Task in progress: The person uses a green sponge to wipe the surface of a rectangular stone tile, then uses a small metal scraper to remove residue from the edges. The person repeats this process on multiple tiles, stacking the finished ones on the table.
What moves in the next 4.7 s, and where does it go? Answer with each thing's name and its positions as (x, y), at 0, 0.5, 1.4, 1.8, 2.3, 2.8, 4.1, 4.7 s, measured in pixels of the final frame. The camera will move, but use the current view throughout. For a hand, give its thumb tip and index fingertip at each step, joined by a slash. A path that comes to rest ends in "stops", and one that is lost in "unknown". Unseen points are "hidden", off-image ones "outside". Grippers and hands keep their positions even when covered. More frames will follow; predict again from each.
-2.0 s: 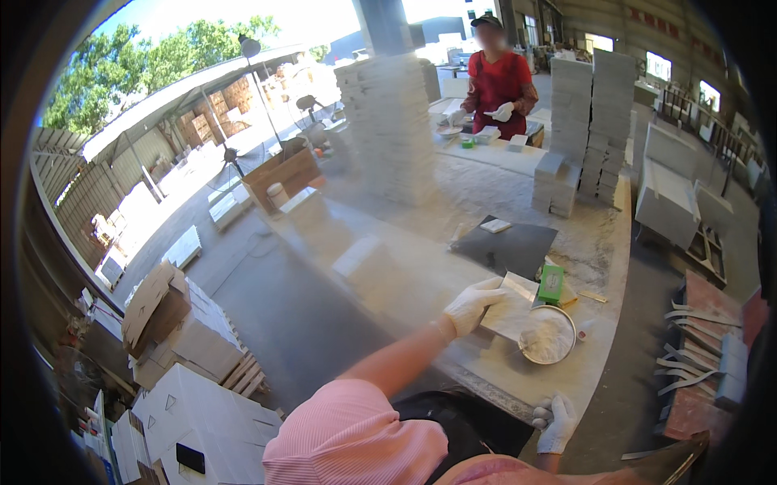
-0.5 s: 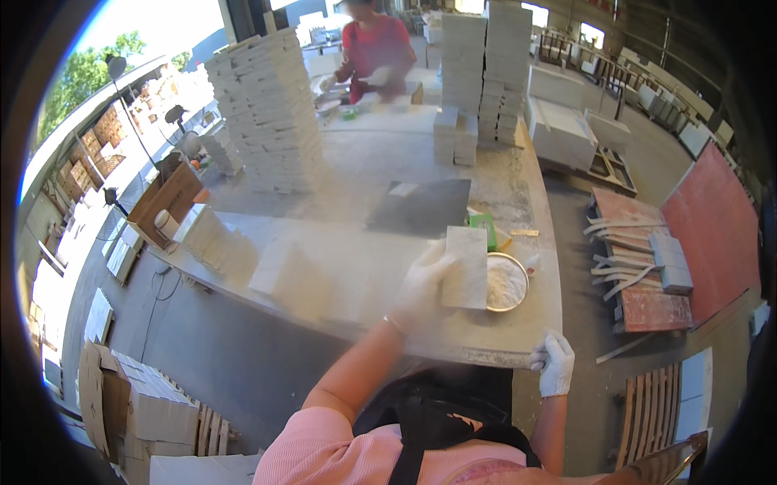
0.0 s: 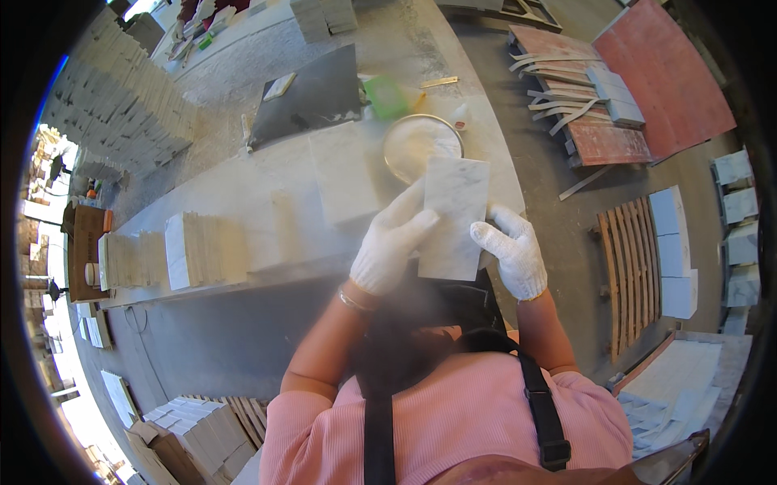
white marble tile with grey veins: (454, 218) (463, 231) (495, 199) (488, 208) (471, 219) (267, 263) (278, 216) (273, 212)
left hand: (434, 214)/(434, 181) (417, 168)/(441, 162) (437, 228)/(443, 215) (445, 207)/(456, 193) (454, 217)/(456, 198) (254, 249)/(256, 233) (288, 216)/(258, 188) (290, 215)/(263, 192)
right hand: (475, 229)/(464, 211) (483, 244)/(474, 227) (513, 204)/(499, 191) (505, 216)/(491, 200) (487, 232)/(477, 211) (503, 201)/(490, 192) (466, 216)/(455, 207) (448, 214)/(438, 206)

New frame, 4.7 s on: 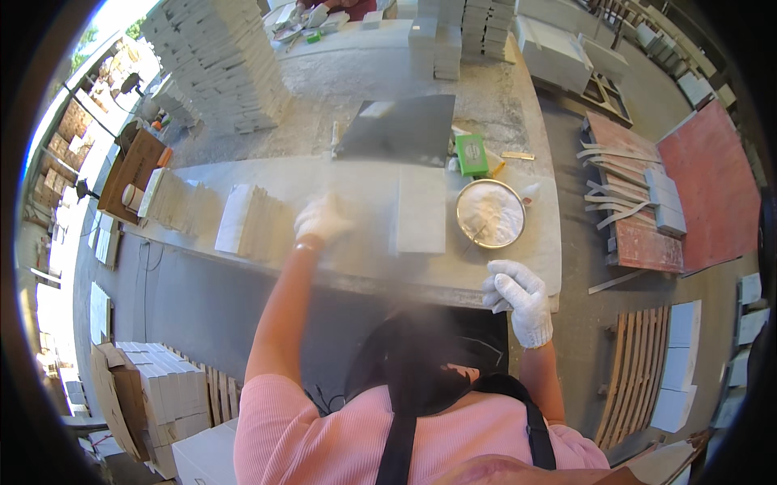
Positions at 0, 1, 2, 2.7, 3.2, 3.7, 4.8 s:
white marble tile with grey veins: (340, 221) (325, 232) stops
pale grey marble tile: (421, 210) (421, 210) (425, 240) (423, 237) (432, 260) (452, 273) (460, 303)
left hand: (353, 229)/(333, 198) (435, 282)/(449, 247) (379, 273)/(395, 262) (380, 258)/(400, 257) (416, 274)/(419, 253) (385, 226)/(408, 223) (465, 297)/(466, 285)
right hand: (500, 275)/(492, 266) (486, 263)/(479, 250) (463, 283)/(452, 268) (444, 264)/(433, 271) (466, 293)/(455, 284) (489, 304)/(475, 289) (516, 259)/(513, 238)

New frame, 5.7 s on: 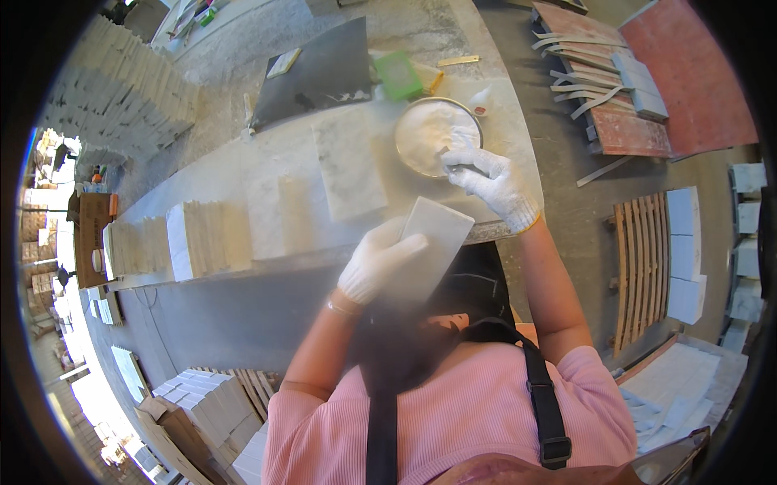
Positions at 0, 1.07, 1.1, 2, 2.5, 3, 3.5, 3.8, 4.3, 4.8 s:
pale grey marble tile: (426, 250) (448, 209) stops
small metal scraper: (452, 165) (464, 146) (464, 146) (464, 157) (464, 155) (463, 158) (467, 147) (463, 151) stops
left hand: (422, 240)/(428, 231) (442, 190)/(447, 188) stops
right hand: (451, 180)/(443, 159) (487, 149)/(480, 141) (485, 149)/(479, 141) (486, 161)/(478, 150) (490, 162)/(482, 150) (487, 163)/(479, 154) (489, 150)/(482, 141) (481, 152)/(472, 144) (486, 161)/(477, 148) (489, 164)/(482, 152)

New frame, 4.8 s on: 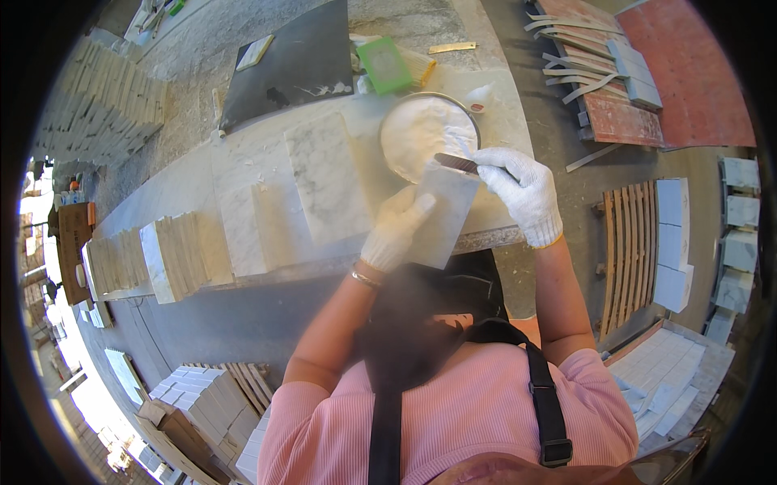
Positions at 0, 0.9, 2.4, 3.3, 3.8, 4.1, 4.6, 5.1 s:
small metal scraper: (458, 164) (469, 169) (476, 150) stops
small white glue bottle: (478, 95) (478, 95) (491, 179) (479, 177) (479, 176) (503, 149) (485, 97) (481, 98)
left hand: (432, 197)/(437, 191) (430, 198)/(436, 192) (432, 198)/(436, 190) (434, 198)/(437, 192) (434, 198)/(438, 192) (433, 197)/(435, 192) (427, 195)/(432, 195) (427, 182)/(448, 183)
right hand: (486, 171)/(478, 157) (497, 171)/(489, 158) (482, 195)/(480, 165) (472, 191)/(472, 167) (473, 190)/(473, 166) (498, 163)/(499, 140) (479, 110)/(486, 94) (498, 139)/(497, 131)

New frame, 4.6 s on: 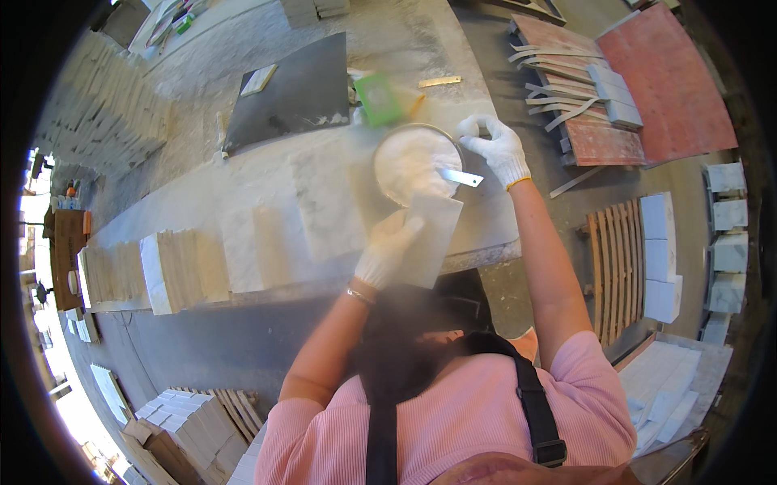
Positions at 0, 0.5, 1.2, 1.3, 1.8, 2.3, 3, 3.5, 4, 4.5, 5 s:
small metal scraper: (461, 177) (461, 177) (442, 172) (443, 177) (444, 180) (442, 179) (459, 170) (458, 178) stops
small white glue bottle: (469, 127) (465, 128) (465, 128) (465, 128) (465, 128) (465, 128) (465, 128) (465, 128) (495, 162) (466, 198) (464, 196)
left hand: (416, 219)/(421, 220) (416, 206)/(436, 207) (419, 219)/(419, 211) (416, 217)/(420, 212) (417, 216)/(421, 212) (418, 216)/(420, 211) (418, 217)/(422, 214) stops
right hand: (463, 140)/(470, 125) (481, 165)/(480, 158) (458, 173)/(449, 163) (455, 175)/(446, 165) (463, 185)/(455, 170) (466, 186)/(458, 172) (481, 174)/(473, 165) (476, 138)/(486, 127) (489, 175)/(488, 148) (458, 209)/(453, 192) (456, 208)/(454, 191)

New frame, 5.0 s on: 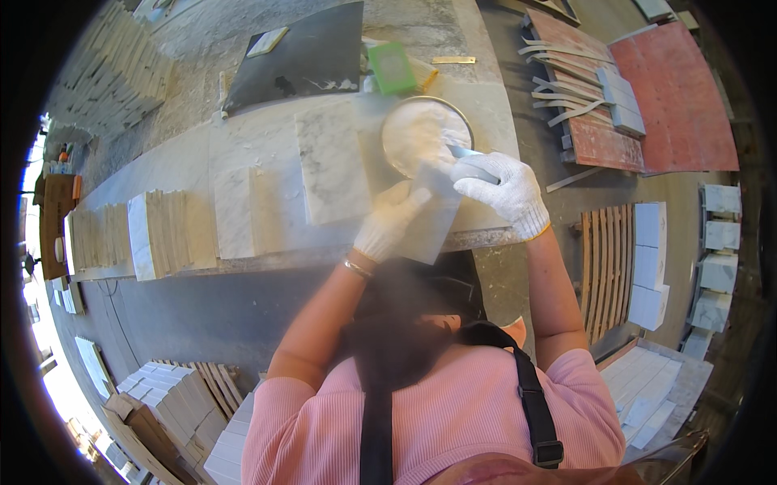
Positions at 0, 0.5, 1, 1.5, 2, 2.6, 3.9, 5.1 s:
pale grey marble tile: (429, 215) (428, 214) (431, 214) (430, 215) (458, 214) (342, 190) (362, 191) (360, 195)
small metal scraper: (464, 152) (464, 152) (464, 152) (464, 152) (462, 151) (460, 151) (399, 189) (383, 197)
small white glue bottle: (472, 173) (473, 173) (507, 132) (476, 108) stops
left hand: (428, 193)/(429, 191) (425, 192)/(427, 195) (425, 192)/(426, 193) (421, 191)/(425, 196) (439, 179)/(461, 176) (362, 193)/(366, 170) (359, 160)/(362, 133) (356, 157)/(361, 134)
right hand: (462, 185)/(461, 168) (464, 185)/(462, 168) (499, 141)/(502, 118) (468, 119)/(474, 106) (508, 135)/(501, 127) (462, 155)/(459, 135) (427, 202)/(415, 177) (416, 200)/(402, 181)

